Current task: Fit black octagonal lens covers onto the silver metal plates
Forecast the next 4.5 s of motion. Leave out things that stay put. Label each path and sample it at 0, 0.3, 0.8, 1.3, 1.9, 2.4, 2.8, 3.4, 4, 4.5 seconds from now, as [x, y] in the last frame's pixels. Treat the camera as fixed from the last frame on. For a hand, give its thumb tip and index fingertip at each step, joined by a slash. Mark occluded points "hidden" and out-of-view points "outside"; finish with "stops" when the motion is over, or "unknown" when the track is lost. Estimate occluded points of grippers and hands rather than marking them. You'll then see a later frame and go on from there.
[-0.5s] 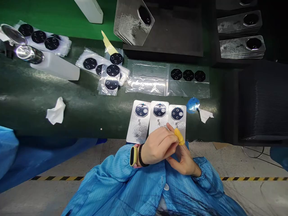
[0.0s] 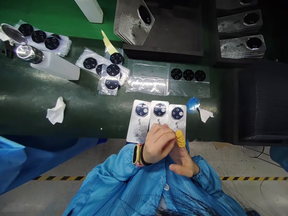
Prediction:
left hand: [175, 137]/[179, 139] [175, 139]/[179, 141] [171, 141]/[171, 141] [183, 143]/[187, 138] stops
right hand: [168, 169]/[161, 131] [167, 161]/[163, 128] [184, 115]/[181, 117] [177, 106]/[176, 110] [178, 106]/[177, 108] [181, 105]/[177, 109] [180, 105]/[177, 109] [182, 104]/[178, 109] [182, 104]/[178, 109] [180, 106]/[177, 108]

